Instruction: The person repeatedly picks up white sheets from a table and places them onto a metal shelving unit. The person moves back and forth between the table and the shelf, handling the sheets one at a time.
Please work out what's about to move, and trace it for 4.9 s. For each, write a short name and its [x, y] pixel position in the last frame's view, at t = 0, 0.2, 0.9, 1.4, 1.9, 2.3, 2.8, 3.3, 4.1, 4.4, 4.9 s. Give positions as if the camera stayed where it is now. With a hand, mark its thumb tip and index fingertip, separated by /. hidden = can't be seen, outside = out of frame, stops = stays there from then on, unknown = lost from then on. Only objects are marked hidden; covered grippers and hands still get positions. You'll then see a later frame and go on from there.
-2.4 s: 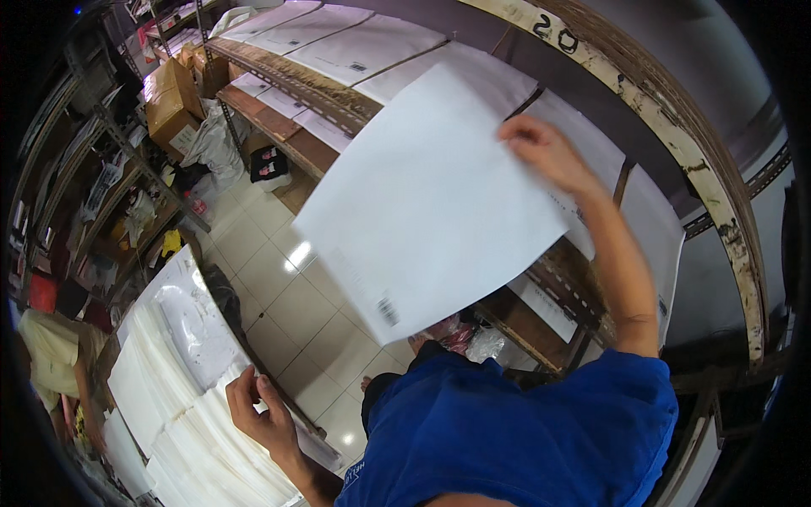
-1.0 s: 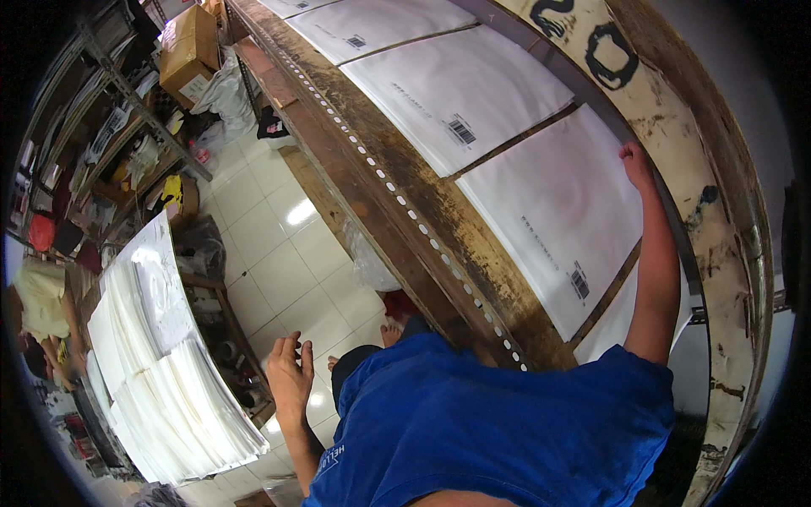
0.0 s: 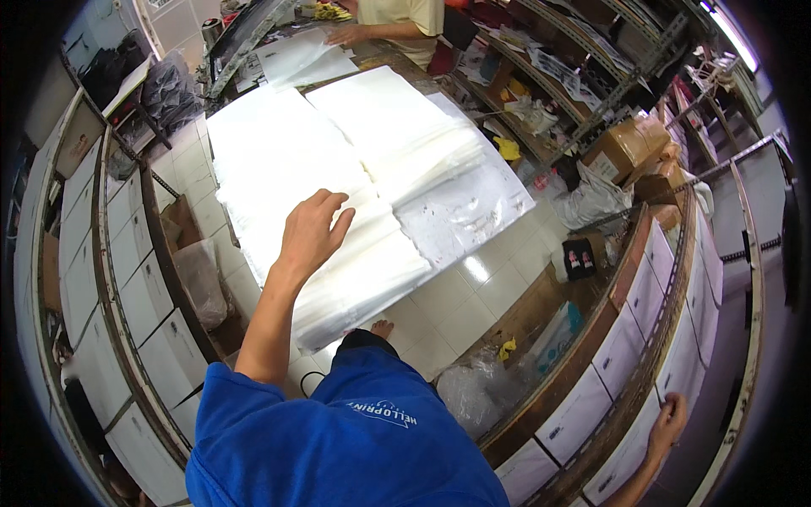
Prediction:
white sheet with barcode: [304, 57] [304, 57] [327, 74] [331, 82] [485, 96] [545, 278] [640, 430] [633, 453] [667, 418] stops
white sheet with barcode: hidden hidden hidden hidden hidden hidden hidden hidden hidden [397, 65] [357, 95]
left hand: [348, 213]/[344, 201] [328, 183]/[323, 171] [340, 122]/[344, 111] [309, 124]/[317, 111] [486, 110]/[502, 97] [628, 245]/[632, 213] [512, 295]/[511, 286] [500, 323]/[498, 309] [511, 312]/[508, 295] [493, 228]/[489, 210] [357, 132]/[360, 126]
right hand: [670, 405]/[669, 398] [639, 340]/[635, 336] [589, 317]/[586, 313] [562, 315]/[559, 309] [525, 237]/[535, 212] [601, 301]/[601, 287] [643, 485]/[642, 483] [634, 501]/[634, 501] [640, 496]/[641, 499] [691, 416]/[694, 409] [673, 255]/[671, 251]

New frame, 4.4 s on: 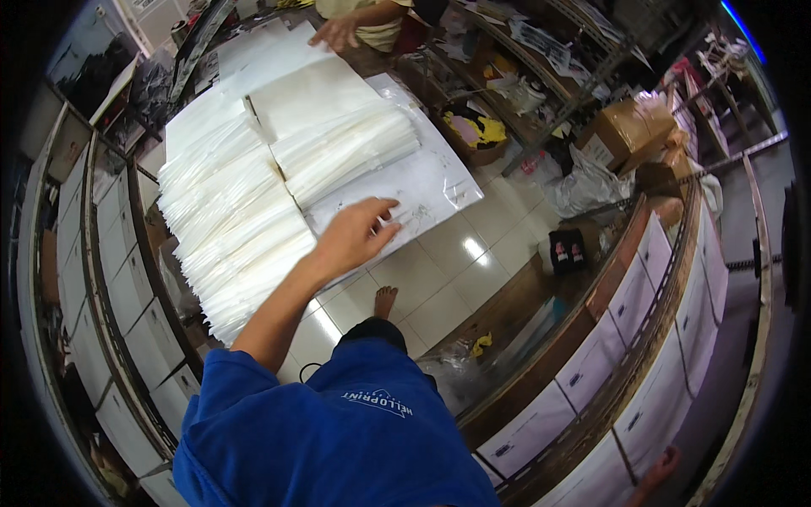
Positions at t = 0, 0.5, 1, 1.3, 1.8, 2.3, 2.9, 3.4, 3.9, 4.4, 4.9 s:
white sheet with barcode: [269, 61] [282, 88] [346, 69] [441, 112] [682, 280] [641, 399] [642, 407] [637, 410] [673, 370] stops
left hand: [395, 228]/[396, 206] [292, 123]/[297, 116] [328, 81]/[328, 78] [480, 109]/[489, 77] [571, 161]/[572, 141] [518, 269]/[515, 257] [522, 264]/[520, 251] [521, 257]/[520, 246] [524, 203]/[520, 190] [309, 118]/[311, 96] [322, 73]/[319, 71]
right hand: [666, 458]/[671, 450] [661, 272]/[658, 266] [551, 206]/[547, 193] [470, 152]/[476, 137] [684, 348]/[685, 338] [653, 460]/[654, 457] [655, 471]/[656, 469] [655, 471]/[655, 472] [698, 384]/[700, 378] [676, 194]/[671, 185] [618, 168]/[612, 160]

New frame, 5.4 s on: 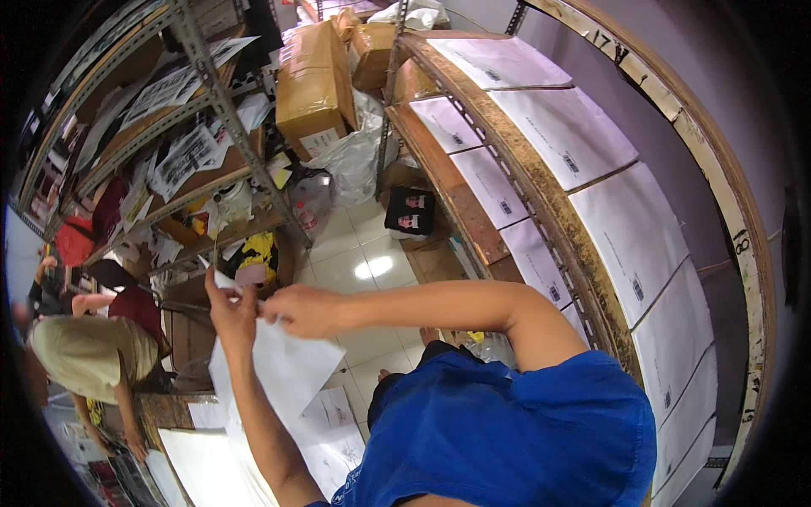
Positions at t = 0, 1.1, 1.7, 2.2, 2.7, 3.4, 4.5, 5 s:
white sheet with barcode: [281, 368] [559, 150] [565, 147] [546, 114] stops
white sheet with barcode: hidden hidden hidden hidden [202, 488] [223, 433] [409, 74] [483, 68]
left hand: [248, 288]/[211, 266] [369, 356]/[368, 358] [368, 349]/[366, 352] [359, 315]/[351, 314] [258, 382]/[250, 383] [277, 414]/[271, 416] [365, 24]/[394, 37] outside/[512, 3]
right hand: [286, 322]/[273, 320] [621, 138]/[619, 136] [628, 138]/[629, 139] [595, 94]/[597, 94] [382, 77]/[368, 77] [333, 185]/[323, 188] [411, 53]/[404, 54] [541, 56]/[535, 55]

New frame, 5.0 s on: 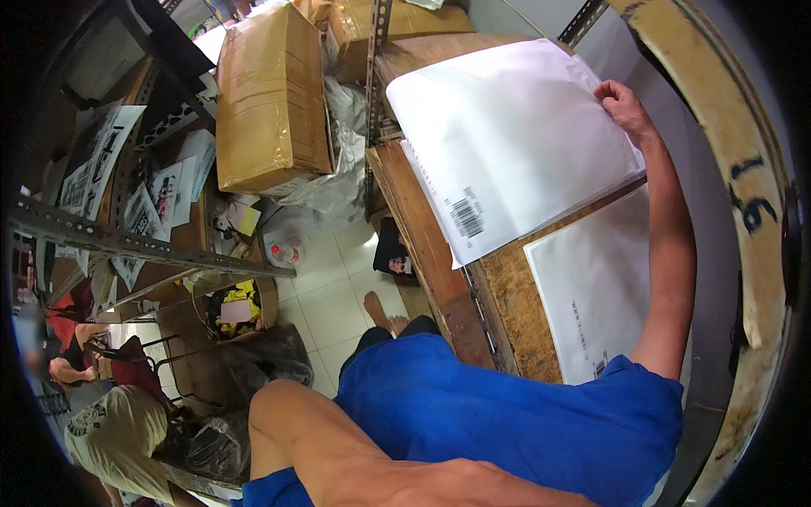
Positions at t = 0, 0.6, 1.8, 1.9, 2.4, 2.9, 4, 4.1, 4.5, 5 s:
white sheet with barcode: [509, 146] [530, 137] [541, 140] [541, 141] [539, 135] [524, 134] stops
left hand: outside [370, 429]/[470, 368] [323, 333]/[328, 335] [323, 332]/[328, 335] [324, 346]/[329, 348] [328, 354]/[334, 356] [301, 424]/[300, 415] [294, 440]/[291, 430] [299, 490]/[294, 482] outside
right hand: [605, 102]/[595, 96] [623, 107]/[617, 102] [630, 118]/[626, 112] [630, 120]/[626, 114] [626, 121]/[623, 117] [613, 81]/[609, 74] [461, 165]/[451, 137] [466, 147]/[459, 129] [449, 126]/[447, 114] [454, 130]/[453, 118]

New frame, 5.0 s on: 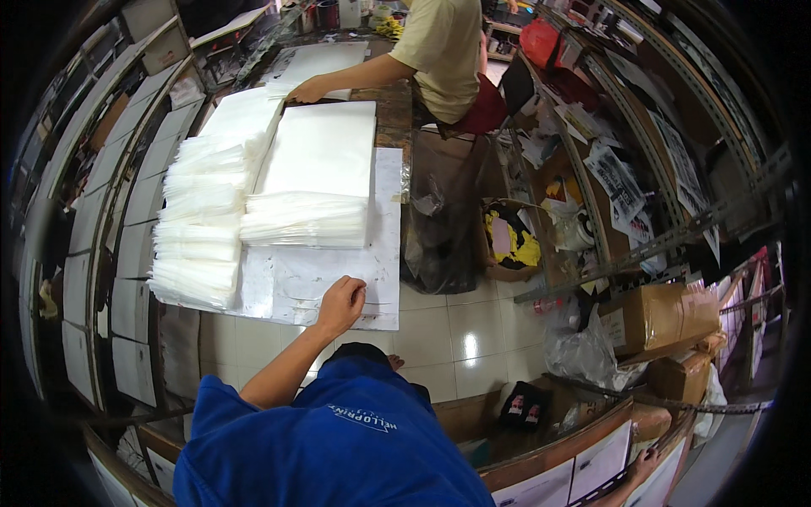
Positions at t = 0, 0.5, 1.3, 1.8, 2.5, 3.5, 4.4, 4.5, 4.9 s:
left hand: [366, 290]/[366, 287] [350, 277]/[351, 272] [362, 285]/[362, 284] [369, 289]/[368, 287] [368, 288]/[366, 287] [368, 289]/[366, 287] [368, 290]/[366, 288] [367, 291]/[365, 289] [360, 289]/[359, 285]

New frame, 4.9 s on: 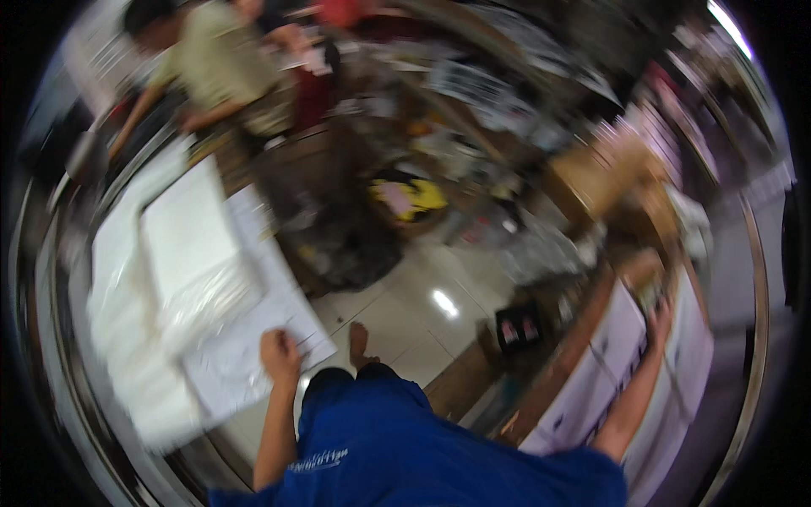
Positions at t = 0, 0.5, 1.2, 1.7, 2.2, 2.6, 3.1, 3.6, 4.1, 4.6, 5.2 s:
white sheet with barcode: hidden hidden hidden hidden [121, 173] [121, 173] [121, 173] [121, 173] [172, 212] [188, 217] [230, 160]
left hand: [289, 336]/[286, 334] [278, 330]/[275, 326] [292, 334]/[289, 334] [293, 334]/[291, 333] [294, 334]/[291, 333] [293, 334]/[291, 334] [225, 325]/[224, 322] [170, 260]/[143, 240] [171, 283]/[173, 267] [162, 290]/[164, 272] [219, 182]/[221, 176]
right hand: [657, 312]/[663, 301] [655, 315]/[659, 308] [663, 312]/[664, 305] [663, 306]/[664, 300] [663, 304]/[666, 297] [662, 305]/[667, 296] [659, 314]/[666, 304] [661, 315]/[665, 306] [665, 318]/[667, 311] [650, 320]/[656, 316] [597, 269]/[606, 256]

